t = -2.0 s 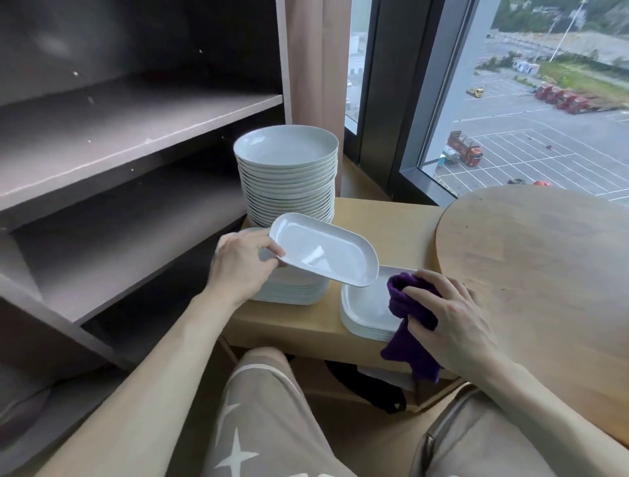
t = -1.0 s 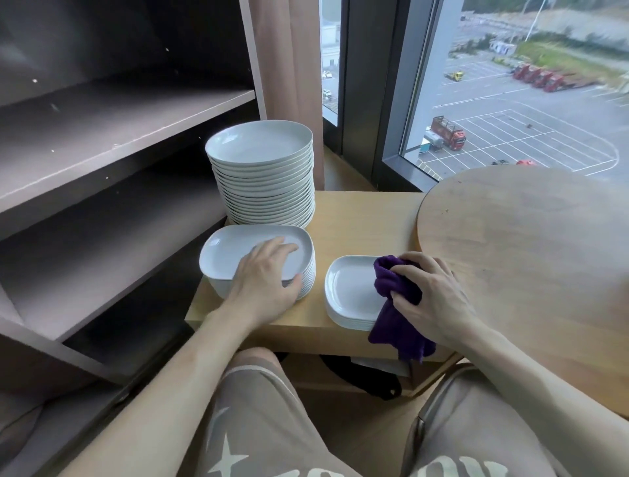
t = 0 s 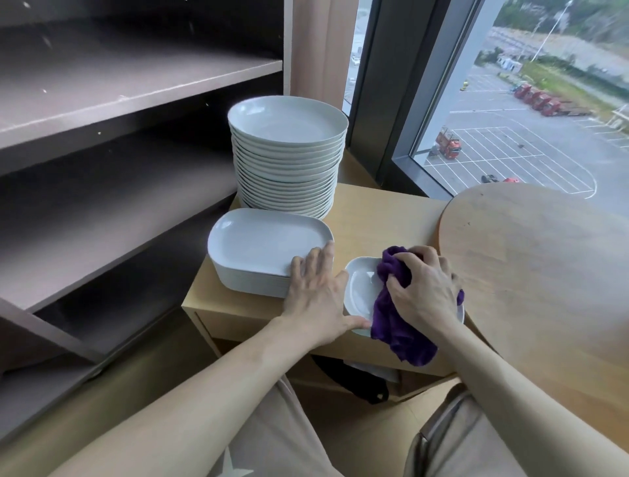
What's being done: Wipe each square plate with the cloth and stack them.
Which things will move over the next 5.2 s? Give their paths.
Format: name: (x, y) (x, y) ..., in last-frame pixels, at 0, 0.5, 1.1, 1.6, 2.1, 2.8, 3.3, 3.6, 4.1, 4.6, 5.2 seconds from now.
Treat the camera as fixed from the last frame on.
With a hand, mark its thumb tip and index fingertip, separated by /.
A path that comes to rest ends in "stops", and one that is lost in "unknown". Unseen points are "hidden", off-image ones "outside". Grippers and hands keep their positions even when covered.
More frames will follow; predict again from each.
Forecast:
purple cloth: (397, 307) (383, 303) (415, 331) (453, 313) (402, 289) (439, 328) (447, 315) (420, 302) (393, 312) (435, 326) (392, 298)
left hand: (372, 318)/(343, 273) (370, 317)/(340, 257) (369, 316)/(345, 261) (368, 317)/(346, 264) (370, 318)/(349, 262) (370, 317)/(350, 265) (369, 319)/(348, 267) (370, 320)/(347, 269) (362, 313)/(346, 270) (368, 319)/(346, 265) (365, 314)/(351, 262)
right hand: (391, 273)/(392, 258) (359, 283)/(348, 265) (391, 311)/(383, 305) (420, 284)/(425, 277) (364, 278)/(358, 268) (408, 310)/(393, 308) (426, 285)/(397, 277) (392, 275)/(375, 262) (363, 307)/(346, 288) (408, 305)/(400, 285) (359, 283)/(358, 270)

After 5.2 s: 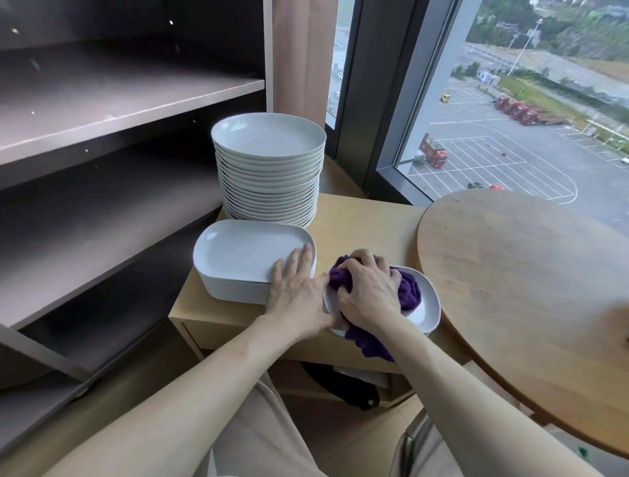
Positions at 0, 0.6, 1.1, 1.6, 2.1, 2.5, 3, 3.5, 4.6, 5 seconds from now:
purple cloth: (374, 301) (372, 321) (417, 318) (380, 297) (376, 307) (383, 311) (399, 343) (416, 345) (410, 334) (410, 338)
white rounded rectangular plate: (382, 298) (382, 298) (382, 298) (382, 298) (382, 298) (382, 298) (382, 298) (382, 298) (372, 277) (351, 272)
left hand: (348, 317)/(333, 268) (346, 315)/(332, 268) (351, 322)/(332, 267) (347, 318)/(330, 264) (339, 308)/(329, 266) (355, 317)/(328, 265) (351, 317)/(327, 261) (332, 342)/(341, 339) (328, 299)/(337, 295) (330, 290)/(315, 275)
right hand: (342, 287)/(341, 275) (344, 307)/(339, 305) (387, 289)/(384, 284) (341, 279)/(345, 272) (338, 302)/(338, 288) (348, 310)/(353, 285) (391, 340)/(378, 310) (412, 340)/(392, 308) (411, 329)/(395, 298) (409, 331)/(394, 300)

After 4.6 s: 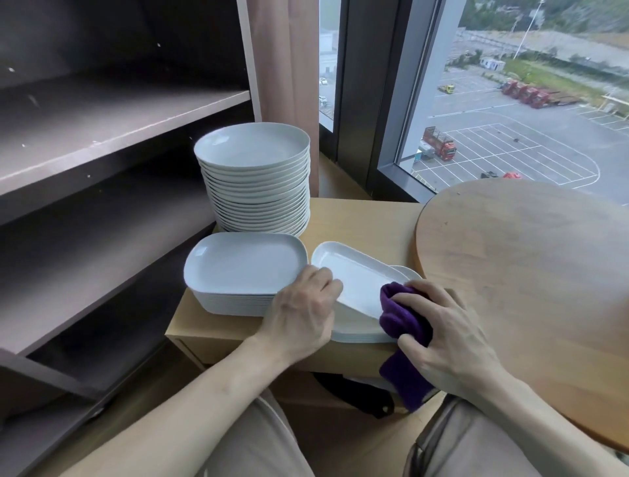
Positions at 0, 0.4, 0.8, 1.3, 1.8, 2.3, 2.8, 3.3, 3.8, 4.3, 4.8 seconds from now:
purple cloth: (405, 339) (405, 344) (404, 344) (407, 338) (413, 336) (422, 316) (401, 301) (367, 302) (380, 327) (433, 321) (408, 300)
white rounded rectangular plate: (364, 281) (341, 277) (288, 248) (252, 261) (244, 261) stops
left hand: (319, 307)/(327, 303) (320, 298)/(302, 283) (267, 272)/(238, 267) (223, 293)/(225, 265) (321, 309)/(307, 257) (335, 322)/(308, 287) (335, 321)/(312, 281) (332, 315)/(312, 279) (335, 321)/(312, 284) stops
right hand: (405, 334)/(388, 302) (403, 337)/(387, 304) (403, 335)/(386, 303) (407, 332)/(391, 297) (411, 328)/(395, 297) (426, 301)/(416, 270) (372, 300)/(370, 277) (337, 310)/(329, 288) (358, 334)/(340, 318) (409, 308)/(399, 295) (372, 294)/(375, 276)

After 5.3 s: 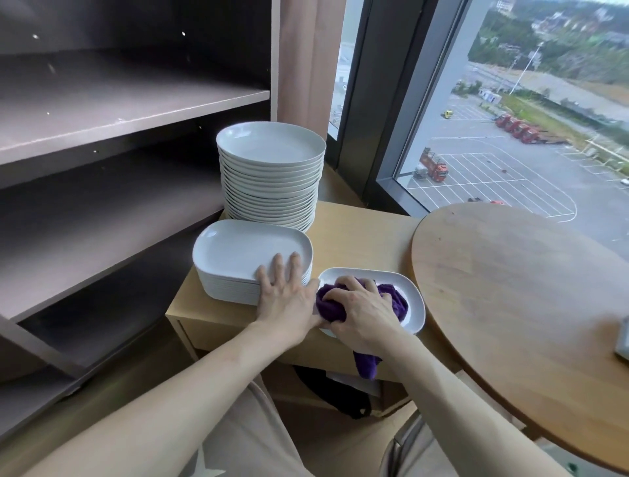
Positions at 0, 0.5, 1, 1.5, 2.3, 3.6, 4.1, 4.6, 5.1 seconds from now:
purple cloth: (363, 318) (412, 333) (420, 309) (367, 306) (407, 329) (375, 329) (404, 331) (389, 342) (405, 341)
left hand: (325, 311)/(314, 276) (332, 319)/(318, 280) (330, 319)/(314, 279) (314, 311)/(315, 277) (335, 323)/(318, 279) (336, 322)/(319, 280) (336, 323)/(320, 279) (336, 322)/(311, 288) (320, 317)/(325, 298)
right hand: (325, 320)/(324, 302) (388, 325)/(381, 313) (387, 290)/(388, 283) (317, 297)/(326, 282) (377, 321)/(373, 305) (343, 321)/(343, 309) (375, 343)/(376, 305) (368, 342)/(359, 311) (391, 349)/(377, 317)

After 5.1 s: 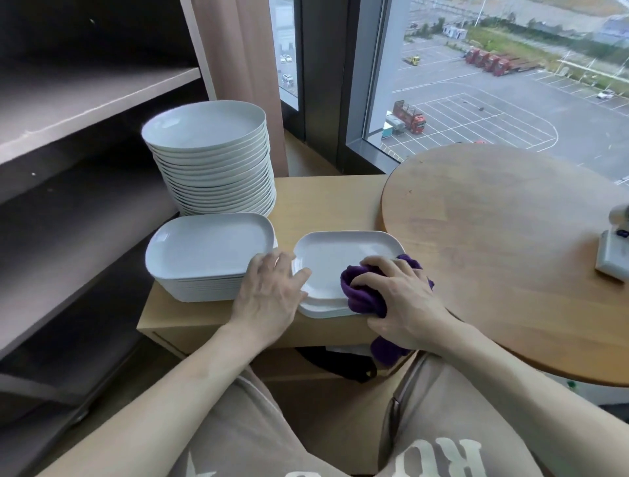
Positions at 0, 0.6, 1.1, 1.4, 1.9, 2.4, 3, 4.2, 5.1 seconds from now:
purple cloth: (381, 304) (376, 303) (365, 298) (368, 298) (369, 297) (368, 280) (330, 279) (340, 286) (333, 304)
white rounded rectangular plate: (349, 264) (347, 257) (296, 242) (241, 227) (216, 243) (210, 243) stops
left hand: (295, 297)/(296, 278) (284, 281)/(295, 271) (250, 254)/(247, 236) (202, 244)/(184, 229) (154, 276)/(160, 244) (306, 299)/(288, 259) (294, 292)/(280, 271) (309, 302)/(293, 271) (307, 300)/(294, 273)
right hand: (368, 315)/(351, 286) (366, 310)/(346, 282) (362, 303)/(346, 269) (361, 303)/(348, 269) (362, 303)/(351, 266) (363, 260)/(359, 238) (295, 290)/(296, 269) (309, 297)/(307, 275) (297, 310)/(302, 287)

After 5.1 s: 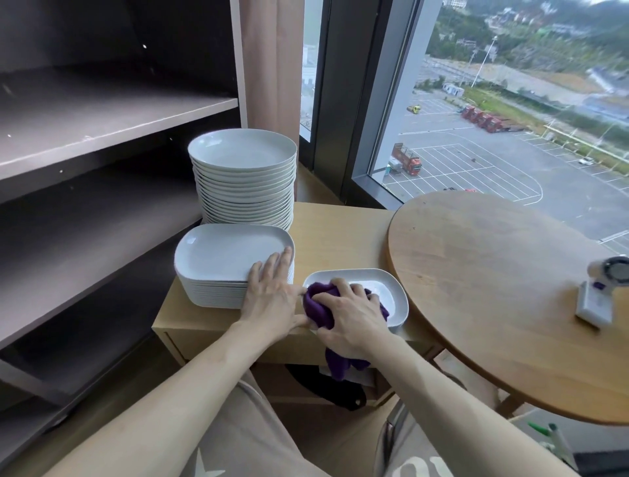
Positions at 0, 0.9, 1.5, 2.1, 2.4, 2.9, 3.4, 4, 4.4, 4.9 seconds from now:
purple cloth: (342, 322) (357, 329) (394, 335) (393, 321) (394, 321) (392, 322) (389, 322) (393, 308) (383, 320) (388, 298)
white rounded rectangular plate: (355, 299) (355, 299) (355, 299) (355, 299) (355, 299) (355, 299) (355, 286) (296, 235) (238, 251) (241, 253)
left hand: (318, 316)/(307, 289) (321, 321)/(304, 286) (308, 322)/(315, 326) (299, 315)/(309, 325) (299, 314)/(311, 321) (311, 320)/(307, 328) (298, 303)/(309, 306) (240, 250)/(249, 250) (170, 275)/(182, 273) (307, 313)/(307, 292)
right hand: (310, 323)/(314, 303) (338, 327)/(331, 300) (382, 330)/(367, 305) (387, 315)/(372, 290) (387, 315)/(372, 288) (386, 315)/(370, 289) (385, 314)/(368, 288) (387, 301)/(381, 270) (378, 314)/(364, 282) (387, 301)/(381, 263)

